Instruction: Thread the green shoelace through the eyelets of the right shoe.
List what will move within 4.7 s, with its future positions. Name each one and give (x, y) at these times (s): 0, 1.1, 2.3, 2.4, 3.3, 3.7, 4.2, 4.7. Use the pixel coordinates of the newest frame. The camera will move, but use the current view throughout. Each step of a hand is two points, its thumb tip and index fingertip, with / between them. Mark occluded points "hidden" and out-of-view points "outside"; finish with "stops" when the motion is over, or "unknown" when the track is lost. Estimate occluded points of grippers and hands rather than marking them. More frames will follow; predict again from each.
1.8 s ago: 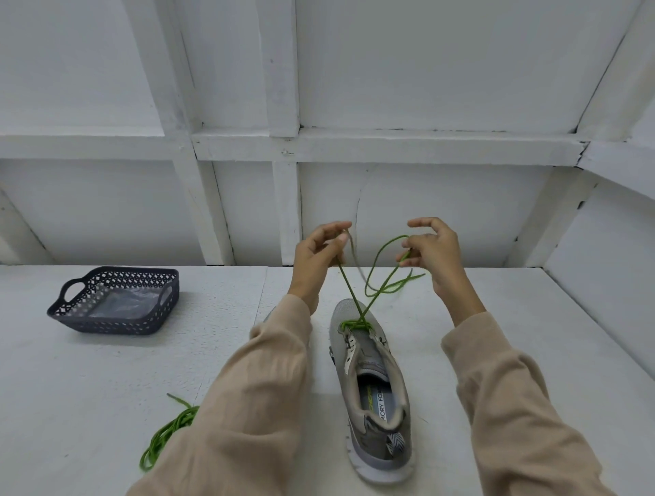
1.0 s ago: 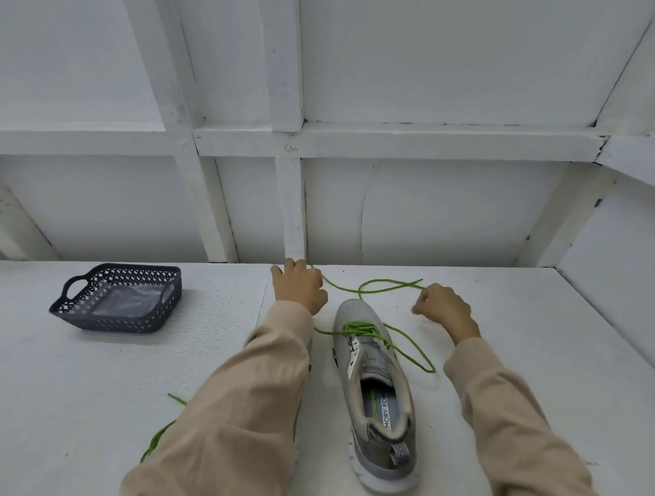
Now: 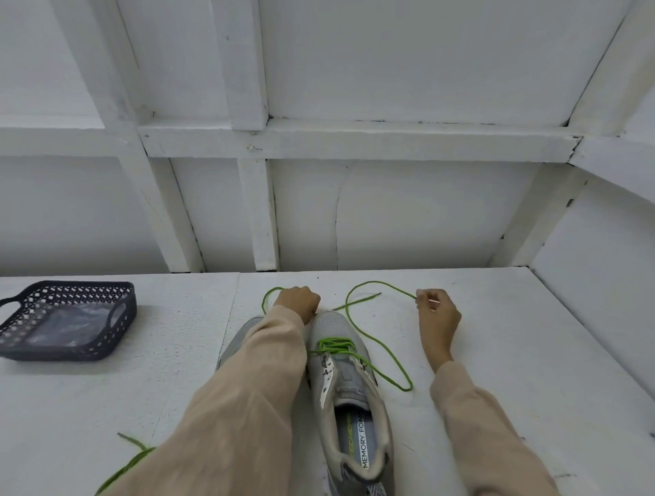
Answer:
left hand: (307, 305)/(309, 300) (320, 253)/(330, 253) (319, 342)/(322, 341) (322, 346)/(322, 345) (330, 353)/(330, 347) (337, 341)/(332, 343) (328, 342)/(333, 341) (325, 338)/(324, 331)
right hand: (420, 293)/(419, 297) (316, 302)/(317, 314) (369, 354)/(359, 353) (374, 349)/(364, 350) (359, 357)/(356, 352) (352, 345)/(353, 341) (364, 347)/(350, 343) (359, 342)/(349, 343)

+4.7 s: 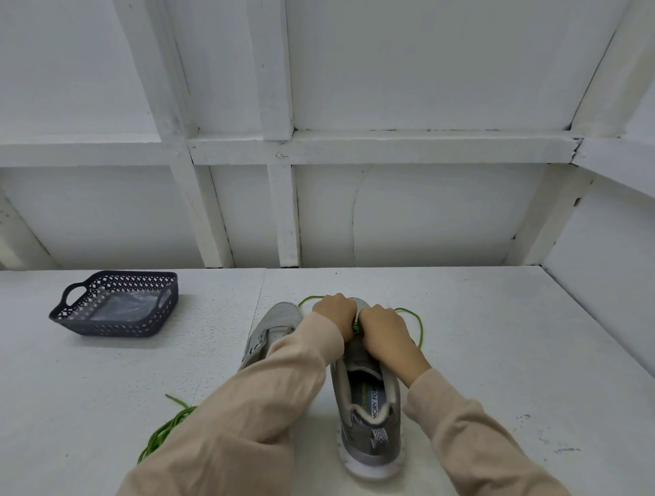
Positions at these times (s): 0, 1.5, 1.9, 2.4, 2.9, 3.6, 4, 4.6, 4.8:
green shoelace: (357, 327) (359, 323) (359, 304) (362, 314) (360, 287) (364, 314) (363, 280) (368, 312) (368, 310)
left hand: (342, 319)/(342, 314) (377, 335)/(371, 309) (371, 328)/(373, 319) (366, 315)/(374, 316) (375, 330)/(375, 322) (371, 325)/(374, 320) (377, 336)/(374, 324) stops
right hand: (372, 323)/(364, 324) (367, 310)/(359, 310) (357, 254)/(354, 247) (355, 301)/(368, 320) (356, 229)/(357, 230) (352, 307)/(363, 312) (368, 212)/(370, 215) (360, 284)/(373, 293) (357, 308)/(374, 318)

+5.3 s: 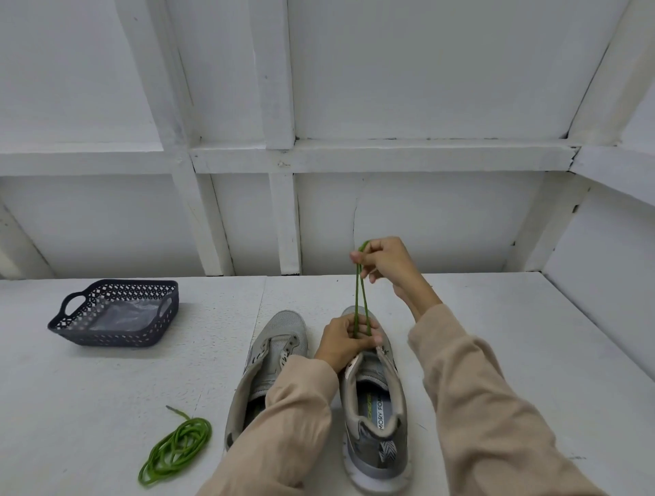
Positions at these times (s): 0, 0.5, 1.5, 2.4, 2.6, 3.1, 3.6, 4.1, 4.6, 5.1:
green shoelace: (361, 299) (366, 308) (364, 309) (353, 321) (354, 322) (360, 334) (362, 338) (361, 337) (368, 336) (363, 340)
left hand: (377, 346)/(375, 330) (383, 344)/(377, 328) (369, 296)/(364, 292) (337, 279)/(338, 279) (336, 283)/(337, 282) (319, 289)/(329, 291) (338, 380)/(343, 369) (312, 301)/(319, 301) (361, 293)/(353, 297) (347, 292)/(342, 292)
right hand: (349, 257)/(361, 264) (357, 245)/(368, 253) (350, 241)/(352, 245) (419, 293)/(410, 287) (424, 319)/(421, 317) (412, 321)/(409, 324) (404, 315)/(405, 316) (414, 299)/(410, 302) (441, 325)/(446, 330) (439, 319)/(433, 317)

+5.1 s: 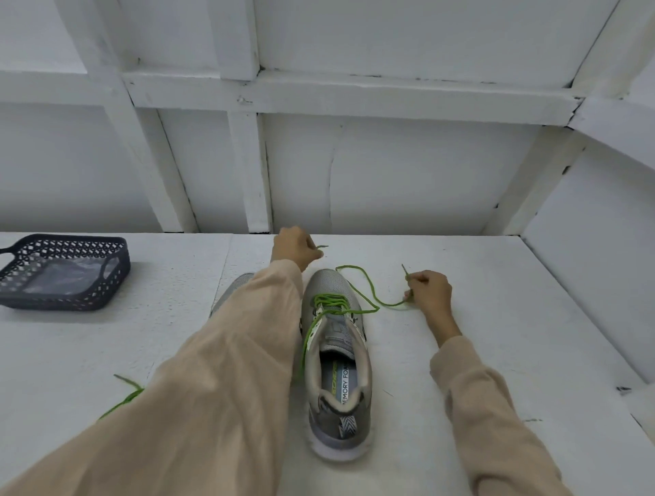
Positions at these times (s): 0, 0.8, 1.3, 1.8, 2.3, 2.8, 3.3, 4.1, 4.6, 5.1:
green shoelace: (334, 304) (329, 303) (329, 302) (328, 302) (330, 302) (333, 303) (339, 303) (331, 304) (334, 294) (324, 292)
left hand: (318, 254)/(313, 254) (319, 340)/(303, 333) (309, 284)/(301, 277) (309, 304)/(310, 300) (311, 299)/(315, 300) (314, 302)/(316, 304) (337, 306)/(329, 304) (314, 308)/(322, 305) (334, 299)/(336, 293) (332, 304)/(319, 289)
right hand: (414, 284)/(408, 282) (347, 285)/(349, 291) (360, 309)/(360, 313) (358, 313)/(359, 315) (352, 316)/(354, 318) (351, 317)/(356, 320) (343, 314)/(351, 317) (348, 315)/(337, 313) (337, 304)/(334, 296) (332, 301)/(328, 295)

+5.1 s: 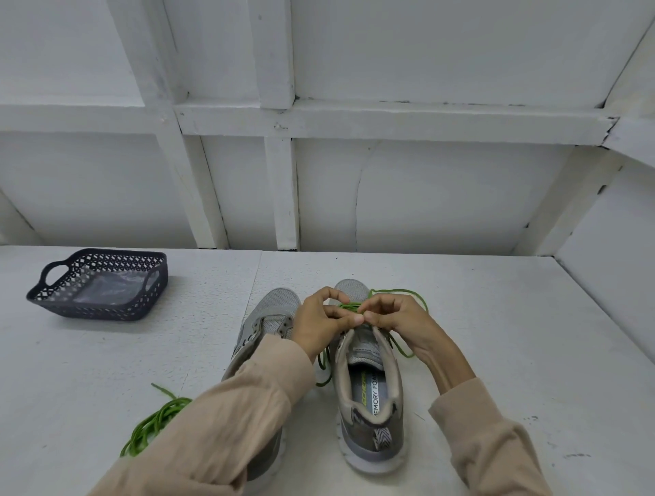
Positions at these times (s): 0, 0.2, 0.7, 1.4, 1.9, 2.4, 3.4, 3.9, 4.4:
green shoelace: (354, 309) (354, 309) (363, 308) (358, 283) (368, 301) (364, 301) (355, 292) (363, 301) (359, 286)
left hand: (362, 322)/(348, 305) (358, 319)/(357, 298) (357, 289)/(376, 304) (344, 287)/(375, 311) (361, 301)/(374, 310) (365, 307)/(374, 309) (367, 309)/(374, 314) (371, 313)/(376, 309) (379, 320)/(377, 305)
right hand: (362, 318)/(358, 312) (362, 317)/(357, 313) (362, 315)/(358, 309) (359, 214)/(356, 211) (369, 249)/(378, 219) (348, 286)/(358, 296) (344, 244)/(355, 256) (353, 292)/(361, 293) (351, 226)/(360, 228)

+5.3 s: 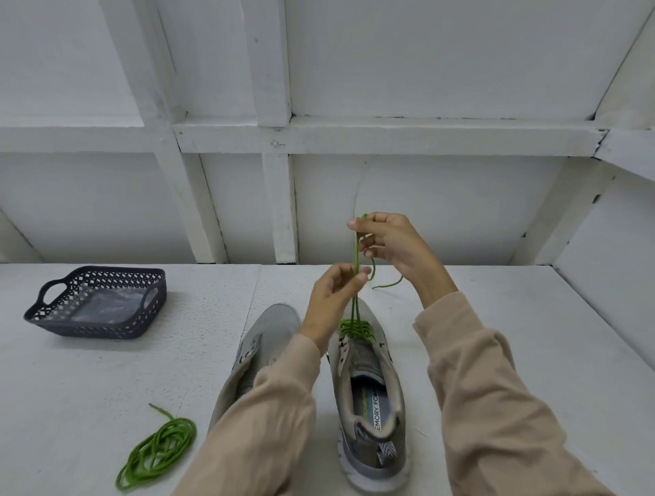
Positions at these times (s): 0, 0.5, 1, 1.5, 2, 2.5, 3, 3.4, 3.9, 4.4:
green shoelace: (356, 303) (348, 314) (352, 322) (351, 326) (351, 326) (351, 325) (351, 326) (354, 330) stops
left hand: (364, 277)/(365, 275) (340, 272)/(338, 275) (319, 293)/(314, 298) (303, 299)/(301, 297) (302, 299)/(300, 299) (326, 273)/(324, 260) (324, 287)/(334, 285) (334, 335)/(337, 334) (336, 343)/(342, 342) (341, 340)/(346, 338)
right hand: (346, 228)/(356, 230) (411, 250)/(411, 229) (430, 314)/(430, 320) (433, 312)/(432, 315) (400, 295)/(398, 293) (363, 273)/(362, 274) (352, 285)/(350, 288) (377, 334)/(373, 333) (387, 340)/(388, 344) (392, 343)/(387, 346)

